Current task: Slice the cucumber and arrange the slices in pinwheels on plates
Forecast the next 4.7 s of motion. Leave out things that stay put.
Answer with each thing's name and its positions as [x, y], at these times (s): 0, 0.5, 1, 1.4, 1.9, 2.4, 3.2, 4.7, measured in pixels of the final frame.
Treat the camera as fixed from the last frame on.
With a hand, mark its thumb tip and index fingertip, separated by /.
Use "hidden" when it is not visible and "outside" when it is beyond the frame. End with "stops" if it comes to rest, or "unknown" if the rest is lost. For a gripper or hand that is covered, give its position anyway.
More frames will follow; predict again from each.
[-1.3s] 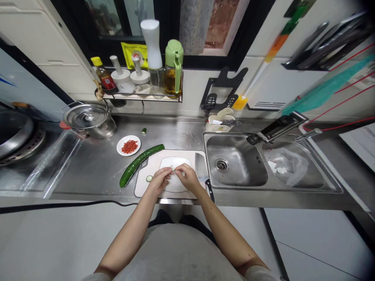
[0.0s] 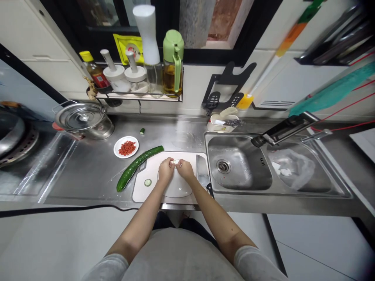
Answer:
left hand: [173, 164]/[174, 160] [174, 163]/[175, 160] [174, 163]/[175, 160] [174, 163]/[174, 159] [171, 164]/[172, 162] [173, 163]/[173, 162] [172, 164]/[172, 162] [147, 184]/[146, 180]
right hand: [178, 164]/[178, 166] [179, 165]/[178, 165] [179, 163]/[178, 164] [180, 164]/[179, 165] [176, 162]/[177, 163] [177, 162]/[178, 163] [177, 162]/[177, 162] [181, 172]/[181, 174]

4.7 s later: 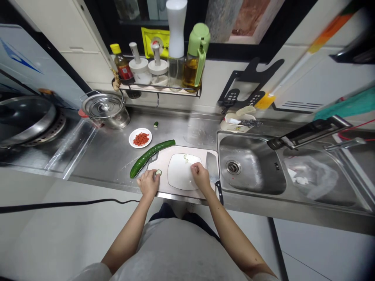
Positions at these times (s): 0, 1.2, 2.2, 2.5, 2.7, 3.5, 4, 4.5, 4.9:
thin cucumber slice: [158, 172] [177, 170] [181, 171] [181, 170] [183, 166] [185, 159] stops
left hand: [158, 174]/[157, 171] [174, 167]/[176, 168] [182, 172]/[178, 163] [181, 171]/[180, 164] [182, 167]/[182, 161] [185, 159]/[185, 156] stops
right hand: [193, 166]/[192, 168] [181, 170]/[180, 170] [184, 172]/[184, 174] [185, 171]/[184, 173] [186, 167]/[186, 168] [189, 157]/[188, 158] stops

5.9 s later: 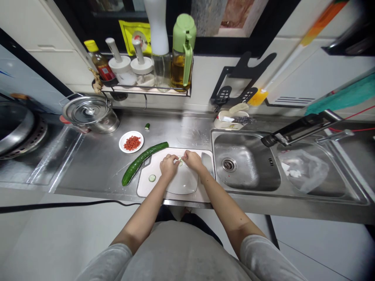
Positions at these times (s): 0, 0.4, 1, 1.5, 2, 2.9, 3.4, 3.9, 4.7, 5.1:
thin cucumber slice: hidden hidden hidden hidden hidden [151, 177] [151, 178] [152, 178] [174, 182] [175, 182]
left hand: [179, 160]/[178, 159] [179, 160]/[178, 159] [179, 161]/[179, 161] [179, 161]/[180, 161] [177, 159]/[179, 159] [150, 178]/[150, 173] [151, 179]/[150, 175] [152, 178]/[152, 177] [172, 179]/[172, 184] [175, 181]/[175, 183]
right hand: [183, 157]/[185, 157] [182, 158]/[184, 158] [184, 159]/[185, 158] [185, 160]/[185, 159] [185, 157]/[186, 157] [196, 170]/[195, 173] [196, 181]/[196, 184] [190, 183]/[189, 186] [178, 181]/[176, 183] [179, 182]/[177, 184]

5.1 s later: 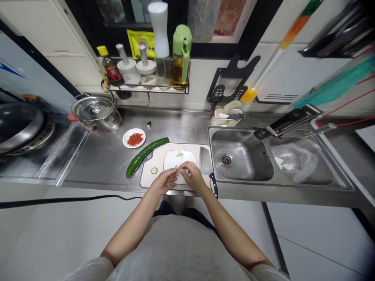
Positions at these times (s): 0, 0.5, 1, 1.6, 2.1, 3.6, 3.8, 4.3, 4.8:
thin cucumber slice: [177, 169] [179, 168] [190, 166] [192, 164] stops
left hand: [177, 168]/[177, 171] [181, 168]/[178, 169] [191, 166]/[188, 166] [191, 163]/[189, 162] stops
right hand: [181, 169]/[179, 170] [182, 169]/[182, 170] [192, 167]/[192, 169] [194, 164]/[194, 165] stops

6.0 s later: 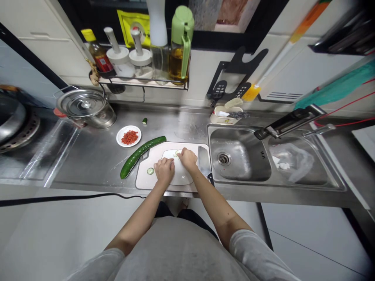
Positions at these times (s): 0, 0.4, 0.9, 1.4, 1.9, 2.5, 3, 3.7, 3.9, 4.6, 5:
thin cucumber slice: hidden hidden hidden hidden hidden [151, 171] [151, 170] [171, 169] [172, 168] [175, 167] [176, 166]
left hand: [173, 162]/[173, 160] [180, 165]/[181, 158] [179, 165]/[179, 159] [178, 163]/[177, 156] [167, 162]/[166, 157] [151, 172]/[150, 168] [150, 172]/[150, 171] [172, 170]/[168, 162] [173, 170]/[168, 162] [174, 165]/[172, 165] [176, 166]/[173, 164]
right hand: [179, 153]/[182, 153] [179, 153]/[182, 152] [178, 154]/[182, 152] [180, 152]/[183, 152] [190, 151]/[193, 155] [196, 174]/[197, 177] [191, 177]/[192, 180] [174, 169]/[171, 167] [175, 167]/[173, 169] [178, 167]/[178, 167] [179, 167]/[178, 169]

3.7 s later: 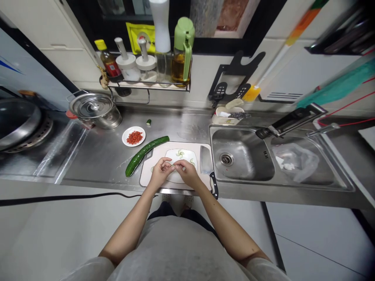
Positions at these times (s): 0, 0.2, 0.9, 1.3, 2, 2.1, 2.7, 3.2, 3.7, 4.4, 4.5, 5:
thin cucumber slice: [174, 166] [175, 166] [178, 164] [179, 163] [188, 171] [190, 170] [191, 161] stops
left hand: [175, 167]/[171, 160] [176, 166]/[171, 160] [177, 162]/[175, 162] [179, 162]/[176, 161] [189, 174]/[186, 170] [190, 173]/[188, 169] [190, 163]/[189, 162] [191, 163]/[189, 163] stops
right hand: [177, 166]/[174, 165] [178, 165]/[176, 166] [181, 164]/[181, 164] [181, 165]/[180, 166] [191, 172]/[192, 172] [193, 171]/[194, 171] [193, 161]/[194, 160] [194, 161]/[195, 161] [195, 161]/[195, 160] [196, 165]/[196, 165] stops

